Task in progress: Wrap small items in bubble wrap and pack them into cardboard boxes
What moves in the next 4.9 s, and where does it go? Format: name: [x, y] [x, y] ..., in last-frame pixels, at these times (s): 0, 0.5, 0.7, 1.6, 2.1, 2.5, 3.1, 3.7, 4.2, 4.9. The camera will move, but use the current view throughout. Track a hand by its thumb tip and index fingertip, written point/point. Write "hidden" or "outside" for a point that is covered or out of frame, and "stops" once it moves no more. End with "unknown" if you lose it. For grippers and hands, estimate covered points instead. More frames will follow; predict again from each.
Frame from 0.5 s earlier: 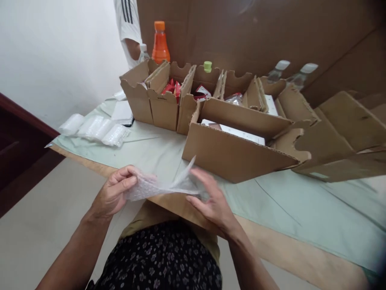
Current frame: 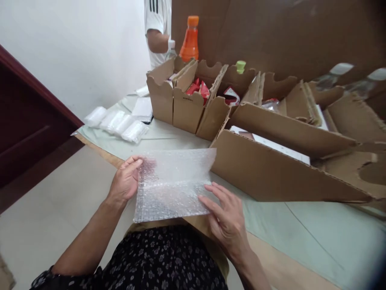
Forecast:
wide bubble wrap sheet: [174, 185] [189, 226] [224, 258] [253, 204] [243, 213] [247, 212] [240, 218] [199, 189] [194, 183] [197, 177]
left hand: [147, 159]/[142, 160] [169, 190]/[167, 195] [206, 203]/[204, 212] [197, 187]/[199, 172] [193, 191]/[196, 177] [203, 208]/[215, 203] [198, 198]/[197, 187] [176, 161]/[177, 144] [176, 211]/[188, 204] [179, 189]/[181, 178]
right hand: [215, 204]/[202, 200] [222, 278]/[213, 277] outside [273, 226]/[287, 217] [256, 235]/[265, 224] [238, 236]/[241, 219] [257, 228]/[257, 218] [201, 218]/[206, 191] [201, 208]/[196, 201] [200, 192]/[201, 177]

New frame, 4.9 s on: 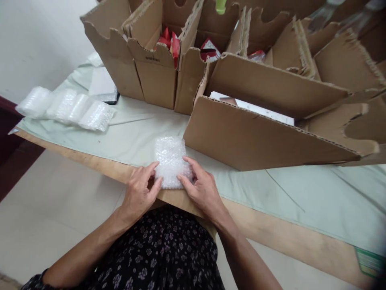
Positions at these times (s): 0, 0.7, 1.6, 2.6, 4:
wide bubble wrap sheet: [171, 163] [169, 183] [216, 213] outside hidden
left hand: [159, 175]/[160, 164] [158, 185]/[163, 173] [190, 207]/[204, 179] [285, 109]/[292, 131] unknown
right hand: [183, 174]/[183, 158] [181, 182]/[172, 176] [224, 221]/[217, 193] unknown

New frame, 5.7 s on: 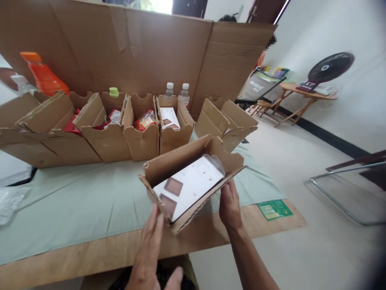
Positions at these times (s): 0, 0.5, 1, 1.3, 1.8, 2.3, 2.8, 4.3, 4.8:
cardboard bin holding a white carton: [190, 181] [213, 162] [212, 149] [205, 131] [205, 124] stops
taped cardboard bin holding a white carton: [174, 125] [174, 125] [174, 125] [174, 125] [174, 125] [175, 139] [221, 191] [125, 152] [125, 153]
left hand: [171, 259]/[161, 215] [219, 264]/[225, 209] [221, 220]/[230, 185] [213, 185]/[217, 161] [180, 238]/[191, 218] [162, 221]/[168, 205] [167, 211]/[152, 180] [113, 195]/[91, 178] [56, 206]/[41, 189]

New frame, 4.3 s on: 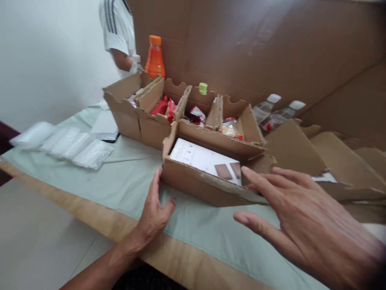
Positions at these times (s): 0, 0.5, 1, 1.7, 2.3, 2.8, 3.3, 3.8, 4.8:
narrow bubble wrap strip: [94, 154] [94, 154] [112, 161] [193, 238] [104, 136] [100, 143] stops
narrow bubble wrap strip: [75, 147] [75, 147] [75, 147] [75, 147] [75, 147] [63, 141] [152, 207] [168, 222] [186, 231]
left hand: [173, 196]/[159, 169] [131, 182]/[128, 162] [104, 172]/[108, 167] [181, 246]/[183, 245] [81, 142]/[80, 140] [75, 152]/[77, 148] [137, 208]/[136, 202] [144, 217]/[138, 211] [139, 228]/[139, 202]

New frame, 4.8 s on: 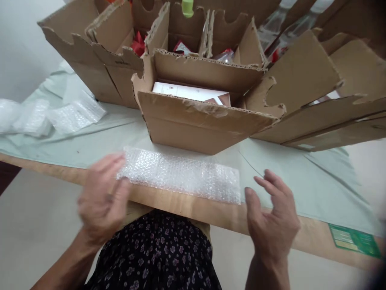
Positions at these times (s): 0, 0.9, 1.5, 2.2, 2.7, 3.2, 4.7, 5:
narrow bubble wrap strip: [180, 175] [181, 173] [144, 182] [119, 153] [128, 145] [127, 162] [141, 179] [154, 187]
left hand: [134, 180]/[126, 156] [137, 168]/[133, 156] [109, 133]/[111, 120] [57, 178]/[103, 151] [115, 158]/[110, 141] [118, 185]/[124, 178] [130, 182]/[125, 158] [143, 184]/[135, 158]
right hand: [245, 188]/[251, 176] [226, 172]/[227, 162] [172, 224]/[168, 195] [143, 186]/[138, 170] [142, 179]/[132, 170] [141, 183]/[133, 181] [150, 182]/[151, 165] [163, 193]/[159, 185]

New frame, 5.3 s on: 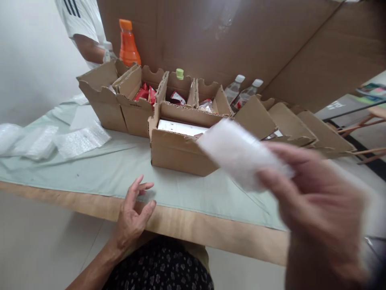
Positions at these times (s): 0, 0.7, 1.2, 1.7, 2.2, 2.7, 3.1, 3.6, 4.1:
taped cardboard bin holding a white carton: [187, 141] [187, 141] [187, 141] [187, 141] [191, 142] [170, 138] [240, 193] [266, 193] [262, 161]
narrow bubble wrap strip: [241, 155] [230, 141] [224, 135] [219, 136] [219, 136] [216, 141] [273, 212] [274, 216] [254, 184]
left hand: [150, 199]/[142, 176] [153, 200]/[159, 193] [153, 199]/[159, 194] [153, 200]/[159, 194] [169, 160]/[155, 138] [145, 174]/[127, 151] [188, 190]/[186, 173] [227, 197]/[215, 165] [230, 196]/[225, 165]

